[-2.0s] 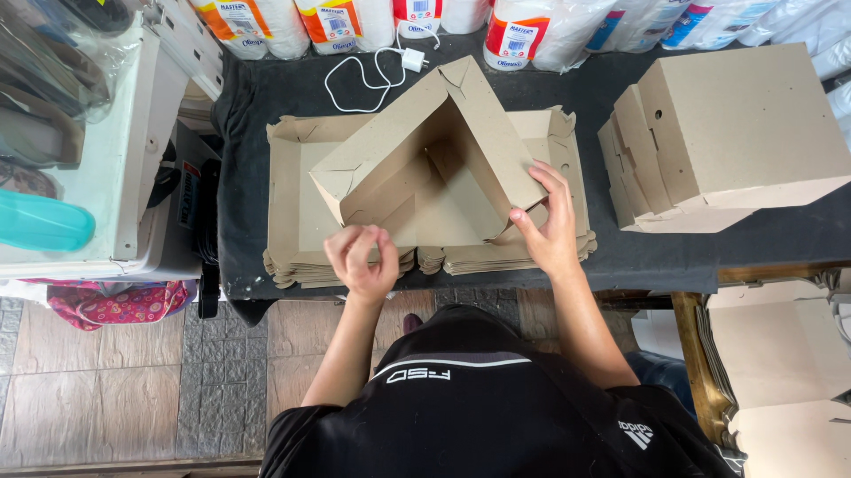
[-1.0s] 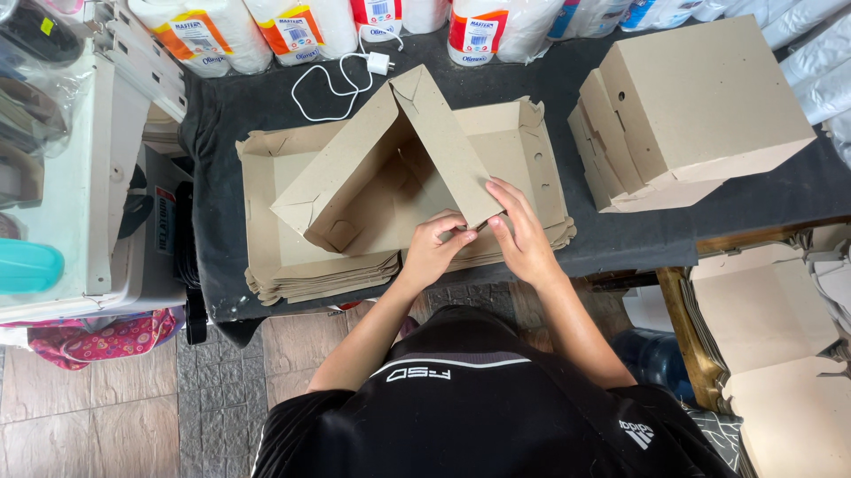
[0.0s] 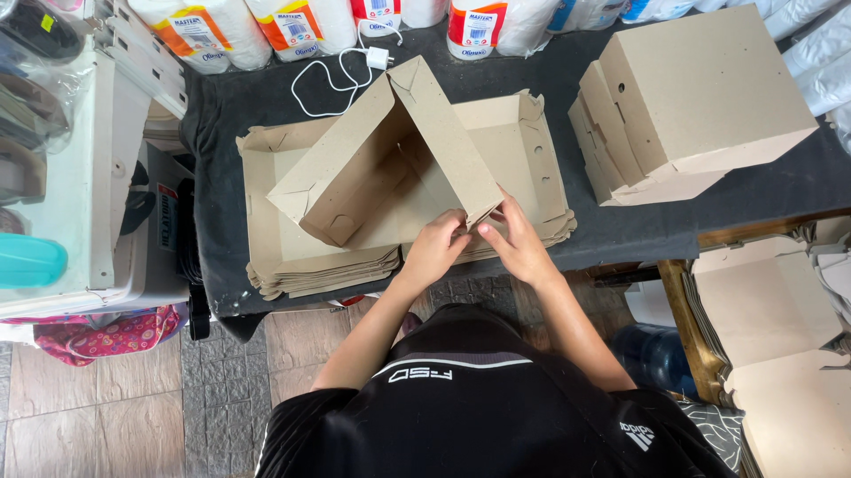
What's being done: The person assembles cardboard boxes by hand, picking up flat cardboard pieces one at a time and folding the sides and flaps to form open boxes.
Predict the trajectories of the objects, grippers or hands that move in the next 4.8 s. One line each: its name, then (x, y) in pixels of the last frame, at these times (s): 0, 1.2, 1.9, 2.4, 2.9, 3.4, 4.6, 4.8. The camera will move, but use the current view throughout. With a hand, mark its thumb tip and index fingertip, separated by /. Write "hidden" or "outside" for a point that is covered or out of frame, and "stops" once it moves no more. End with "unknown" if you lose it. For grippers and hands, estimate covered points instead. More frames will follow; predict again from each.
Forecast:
brown cardboard clamshell box: (392, 155) (398, 154) (399, 142) (417, 146) (422, 164) (422, 167) stops
left hand: (469, 237)/(468, 223) (459, 232)/(464, 230) (484, 234)/(486, 218) (502, 274)/(506, 196) (461, 230)/(479, 218) (443, 228)/(450, 226) (452, 236)/(452, 228) (453, 238)/(454, 224)
right hand: (477, 224)/(488, 182) (467, 239)/(482, 204) (472, 244)/(503, 186) (491, 240)/(522, 177) (493, 218)/(535, 163) (478, 219)/(493, 200) (479, 219)/(487, 217) (482, 216)/(490, 218)

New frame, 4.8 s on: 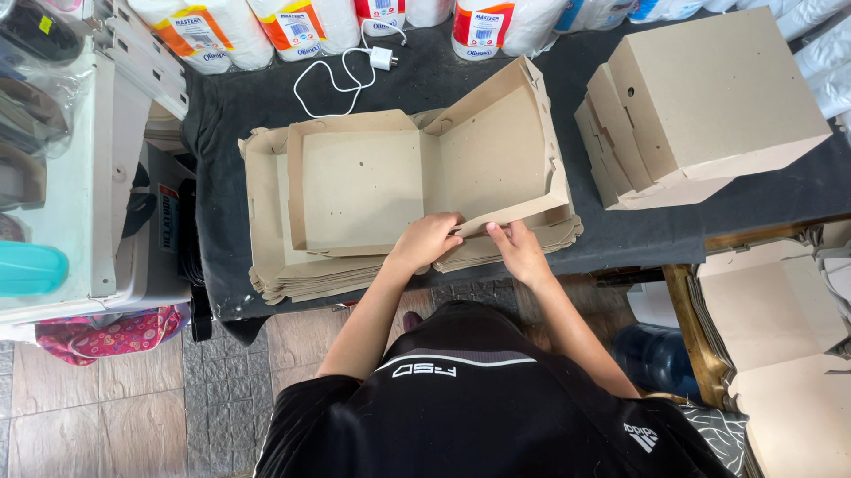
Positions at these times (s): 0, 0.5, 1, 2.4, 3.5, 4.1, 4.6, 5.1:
brown cardboard clamshell box: (423, 173) (420, 175) (429, 181) (426, 184) (411, 181) (404, 183) stops
left hand: (458, 242)/(460, 228) (466, 232)/(462, 217) (441, 133)/(441, 114) (435, 127)/(435, 118) (492, 167)/(496, 133) (495, 174)/(488, 138) (507, 172)/(494, 134) (508, 168)/(496, 131)
right hand: (489, 221)/(496, 222) (496, 229)/(507, 215) (501, 231)/(516, 210) (499, 251)/(499, 237) (542, 235)/(538, 239) (533, 227)/(534, 210) (533, 245)/(537, 223) (532, 250)/(537, 225)

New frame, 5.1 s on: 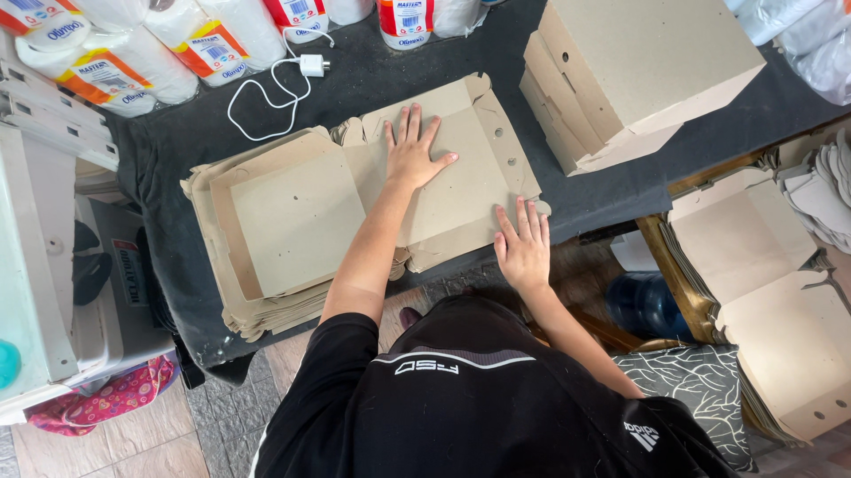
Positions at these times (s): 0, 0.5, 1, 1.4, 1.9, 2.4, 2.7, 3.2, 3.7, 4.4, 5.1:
brown cardboard clamshell box: (360, 195) (359, 196) (357, 198) (355, 207) (352, 207) (352, 207) (349, 209) (356, 206) stops
left hand: (458, 155)/(439, 120) (452, 156)/(441, 127) (418, 207)/(415, 192) (310, 271)/(308, 265) (270, 300)/(273, 302) (272, 297)/(274, 297) (255, 290)/(252, 283) (229, 187)/(221, 173) (244, 188)/(231, 182) (244, 202)/(223, 181) (280, 233)/(258, 210)
right hand: (497, 233)/(497, 207) (497, 232)/(498, 209) (472, 232)/(476, 213) (405, 243)/(400, 226) (343, 274)/(334, 256) (325, 280)/(323, 264) (332, 293)/(327, 271) (335, 299)/(328, 273) (334, 299)/(328, 273) (333, 303)/(321, 286) (338, 304)/(319, 285)

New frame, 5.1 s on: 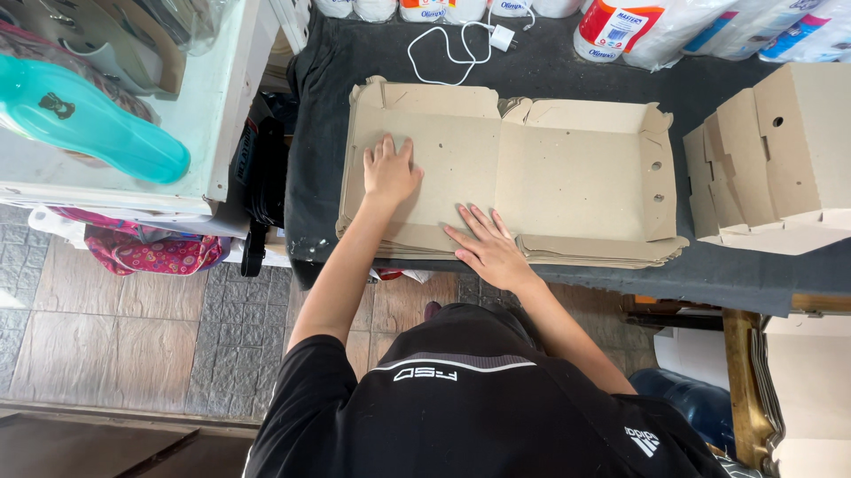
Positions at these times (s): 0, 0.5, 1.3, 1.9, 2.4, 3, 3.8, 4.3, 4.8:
left hand: (420, 168)/(409, 140) (422, 221)/(402, 184) (472, 227)/(461, 201) (469, 235)/(464, 202) (472, 227)/(469, 204) (632, 226)/(642, 211) (761, 224)/outside (800, 233)/(837, 213) (783, 242)/(801, 202)
right hand: (454, 253)/(442, 229) (454, 254)/(442, 230) (485, 248)/(475, 230) (484, 263)/(475, 230) (498, 263)/(485, 232) (639, 260)/(643, 236) (734, 280)/(742, 258) (734, 275)/(744, 254) (754, 256)/(835, 235)

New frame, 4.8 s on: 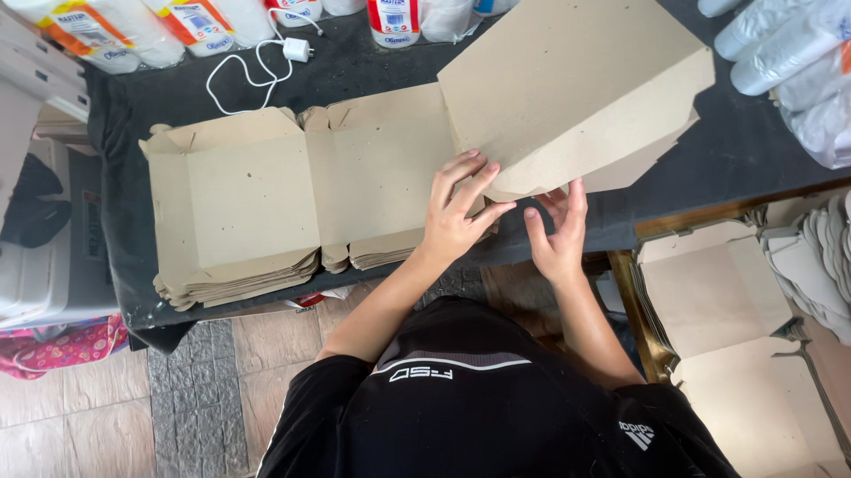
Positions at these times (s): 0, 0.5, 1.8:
brown cardboard clamshell box: (572, 93) (487, 107) (365, 155)
left hand: (512, 200)/(493, 162) (458, 220)/(416, 185) (328, 249)/(277, 213)
right hand: (530, 212)/(579, 175) (447, 210)/(457, 172) (330, 251)/(323, 210)

